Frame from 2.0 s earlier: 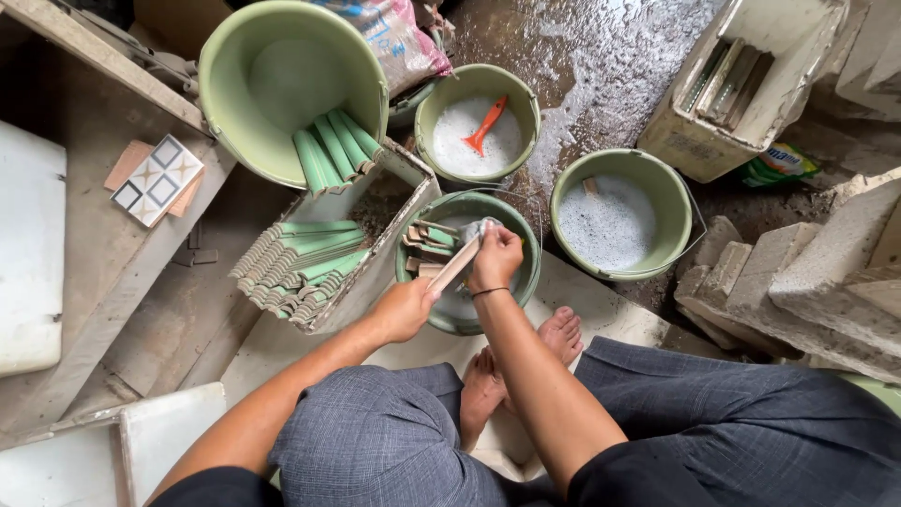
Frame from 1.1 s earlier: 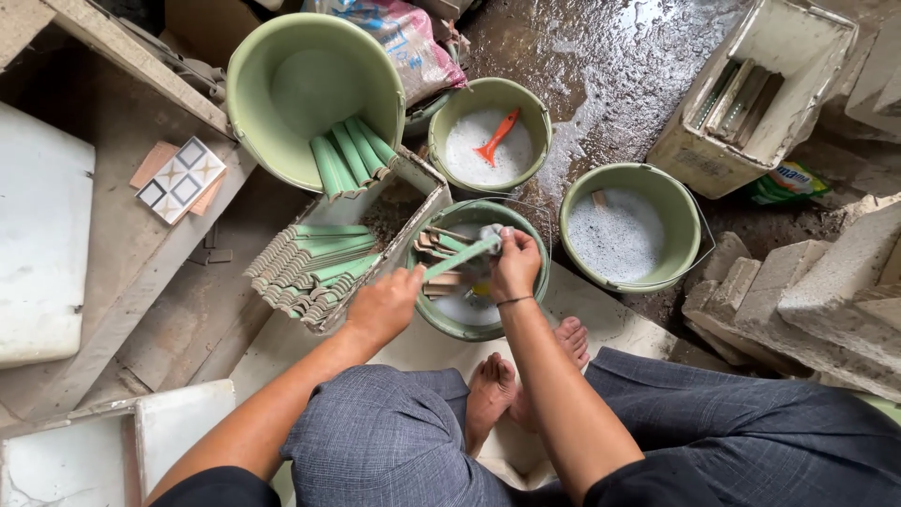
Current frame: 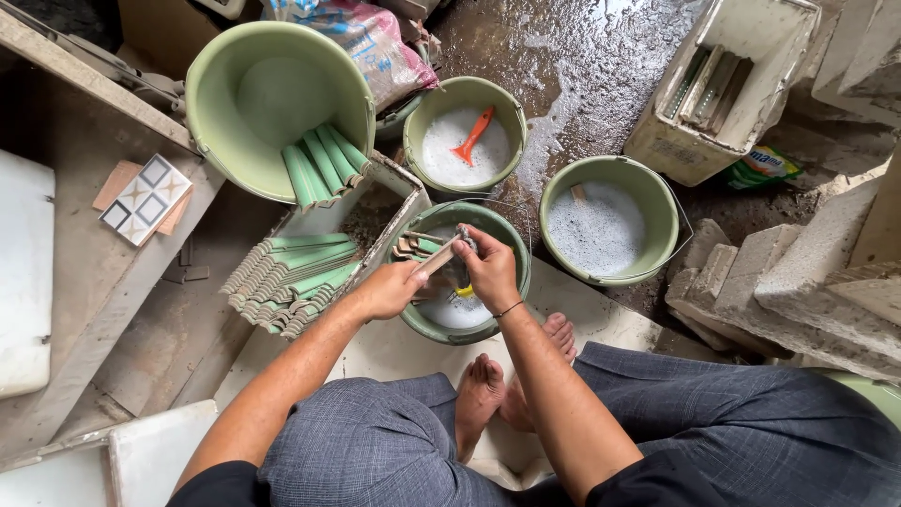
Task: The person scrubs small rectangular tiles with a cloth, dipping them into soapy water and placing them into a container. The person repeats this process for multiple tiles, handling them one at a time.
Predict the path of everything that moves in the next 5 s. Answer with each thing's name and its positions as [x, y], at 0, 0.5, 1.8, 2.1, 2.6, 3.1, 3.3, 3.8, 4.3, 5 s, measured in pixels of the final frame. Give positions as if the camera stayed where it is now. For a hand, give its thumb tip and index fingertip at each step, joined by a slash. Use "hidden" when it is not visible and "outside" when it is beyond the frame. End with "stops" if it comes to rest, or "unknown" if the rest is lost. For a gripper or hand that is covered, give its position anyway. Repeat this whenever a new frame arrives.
green-glazed tile strip: [439, 258] [451, 251] [433, 246] [444, 219] [590, 181] [575, 201] stops
grey cloth: [463, 242] [465, 266] [461, 265] [471, 280] [471, 280] [471, 280] [471, 280] [473, 286] [483, 250] [456, 260]
left hand: [426, 274]/[423, 283] [429, 270]/[425, 246] [412, 267]/[413, 268] [430, 251]/[433, 230] [437, 266]/[443, 253] [439, 270]/[446, 253] [436, 271]/[442, 255] [424, 265]/[426, 252] [457, 256]/[453, 249] [426, 283]/[427, 284]
right hand: [453, 244]/[460, 226] [465, 247]/[466, 240] [464, 242]/[466, 242] [447, 241]/[458, 214] [605, 165]/[592, 160] [614, 193]/[613, 178] [548, 175]/[536, 162] [481, 269]/[483, 271] [510, 244]/[505, 228] [456, 261]/[475, 244]

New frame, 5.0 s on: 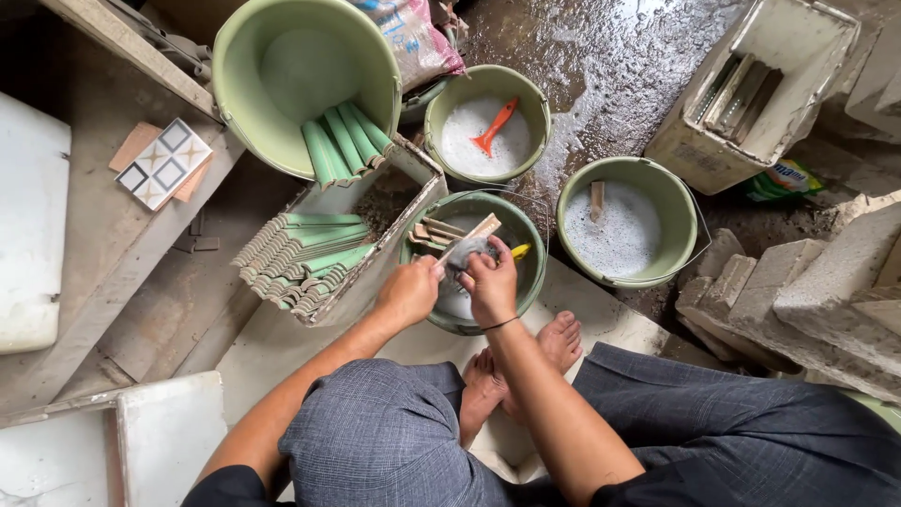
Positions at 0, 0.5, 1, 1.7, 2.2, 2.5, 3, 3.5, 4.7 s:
grey cloth: [470, 253] [483, 247] [480, 254] [478, 270] stops
green-glazed tile strip: [467, 241] [444, 268] [452, 264] [440, 275] stops
bunch of tile strips: hidden hidden hidden hidden [360, 238] [347, 245] [433, 119] [461, 117] [454, 114]
left hand: [439, 274]/[439, 275] [413, 287]/[411, 292] [436, 261]/[435, 255] [371, 259]/[353, 254] [353, 237]/[351, 241] [337, 241]/[335, 247] [400, 90]/[399, 105] [453, 111]/[451, 115] [400, 195]/[404, 191]
right hand: [468, 255]/[489, 238] [487, 250]/[496, 230] [470, 250]/[472, 233] [462, 254]/[457, 239] [464, 251]/[460, 236] [466, 249]/[462, 234] [471, 233]/[467, 226] [451, 230]/[446, 215] [483, 219]/[478, 203]

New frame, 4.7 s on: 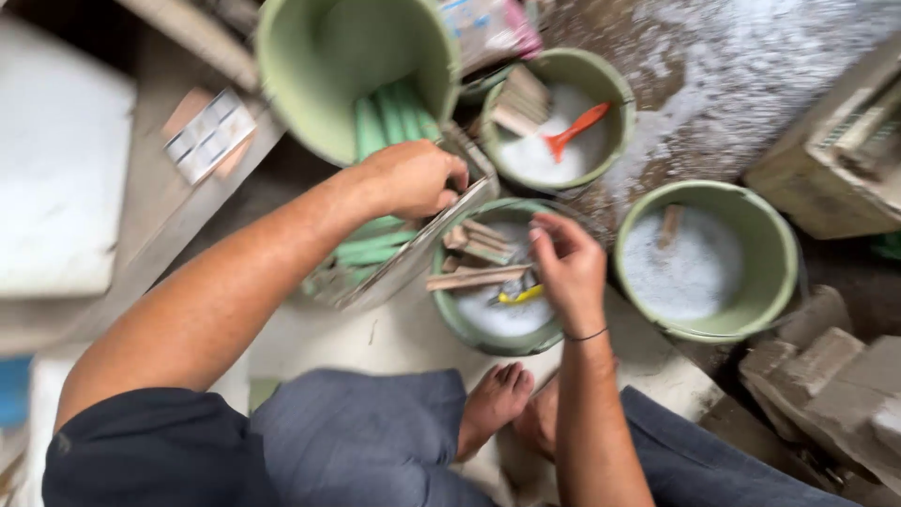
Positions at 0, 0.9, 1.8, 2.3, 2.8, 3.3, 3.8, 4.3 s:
bunch of tile strips: hidden [363, 265] [389, 200] [530, 122] [522, 121] [517, 131] [520, 135] [504, 135]
left hand: [450, 195]/[456, 189] [356, 272]/[354, 277] [337, 164]/[346, 185] [529, 90]/[533, 95] [506, 121]/[505, 126] [493, 120]/[493, 121] [510, 112]/[503, 111] [385, 248]/[381, 252]
right hand: [538, 233]/[536, 214] [520, 244]/[517, 221] [545, 235]/[544, 221] [567, 226]/[567, 212] stops

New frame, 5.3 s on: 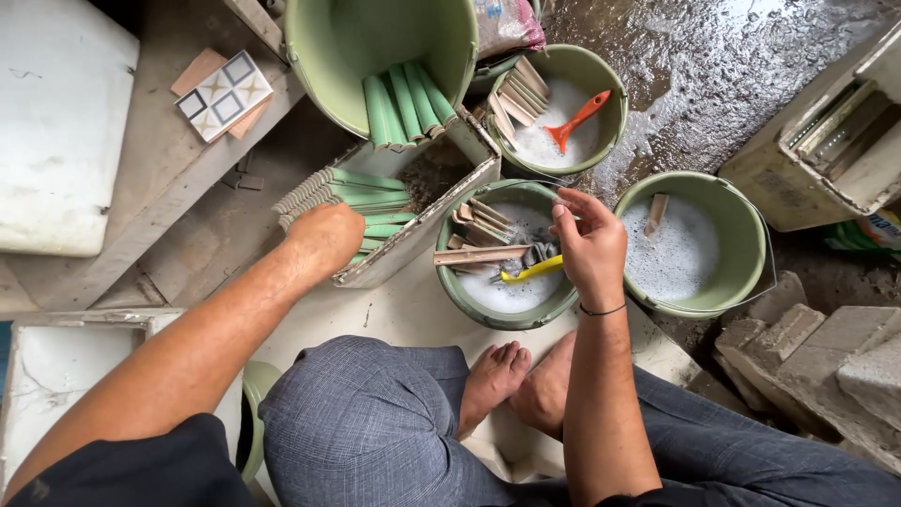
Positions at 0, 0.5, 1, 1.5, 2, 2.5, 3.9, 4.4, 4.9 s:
grey cloth: [535, 256] [535, 256] [535, 256] [535, 256] [510, 259] [521, 251] [510, 233] [517, 229] [524, 226]
green-glazed tile strip: [480, 255] [480, 255] [480, 255] [480, 255] [480, 255] [498, 242] [505, 240] [499, 249] [500, 253]
bunch of tile strips: [355, 246] [390, 212] [536, 104] [501, 102] [501, 125] stops
left hand: [333, 237]/[339, 250] [348, 178]/[352, 195] [527, 85]/[523, 91] [511, 115]/[510, 126] [505, 226]/[498, 235] [471, 262]/[461, 248] [483, 263]/[481, 269] [480, 272]/[479, 280] [481, 278]/[481, 285]
right hand: [558, 209]/[559, 188] [567, 209]/[569, 190] [589, 201]/[594, 184] [578, 202]/[580, 187] [517, 250]/[513, 244] [534, 227]/[528, 226] [513, 229]/[517, 225] [516, 228]/[521, 226] [526, 222]/[531, 223]

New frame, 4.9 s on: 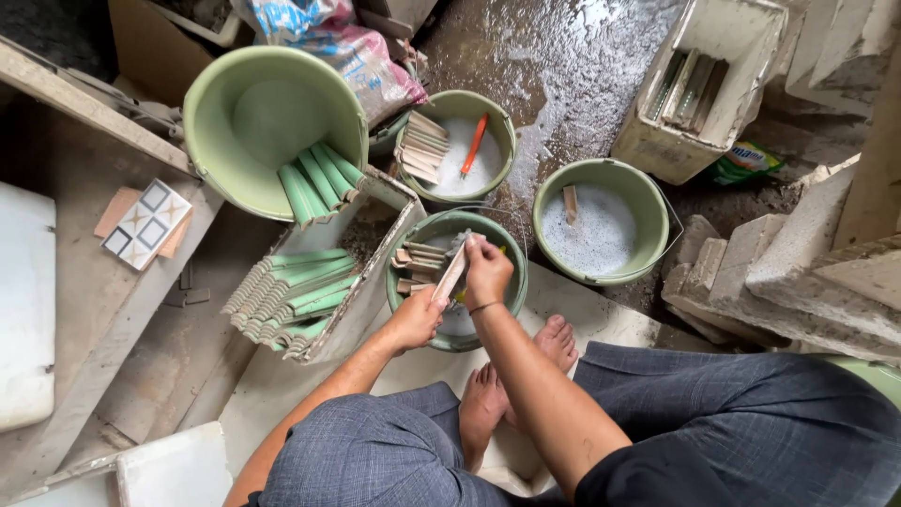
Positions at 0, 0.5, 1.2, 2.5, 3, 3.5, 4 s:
grey cloth: [466, 242] [456, 254] [464, 246] [464, 241] [461, 253] [449, 256] [451, 256]
green-glazed tile strip: [452, 272] [453, 270] [453, 273] [452, 270] [466, 249] stops
right hand: [467, 239]/[472, 238] [457, 253]/[462, 251] [466, 242]/[470, 240] [467, 237]/[472, 234] [456, 256]/[457, 253] stops

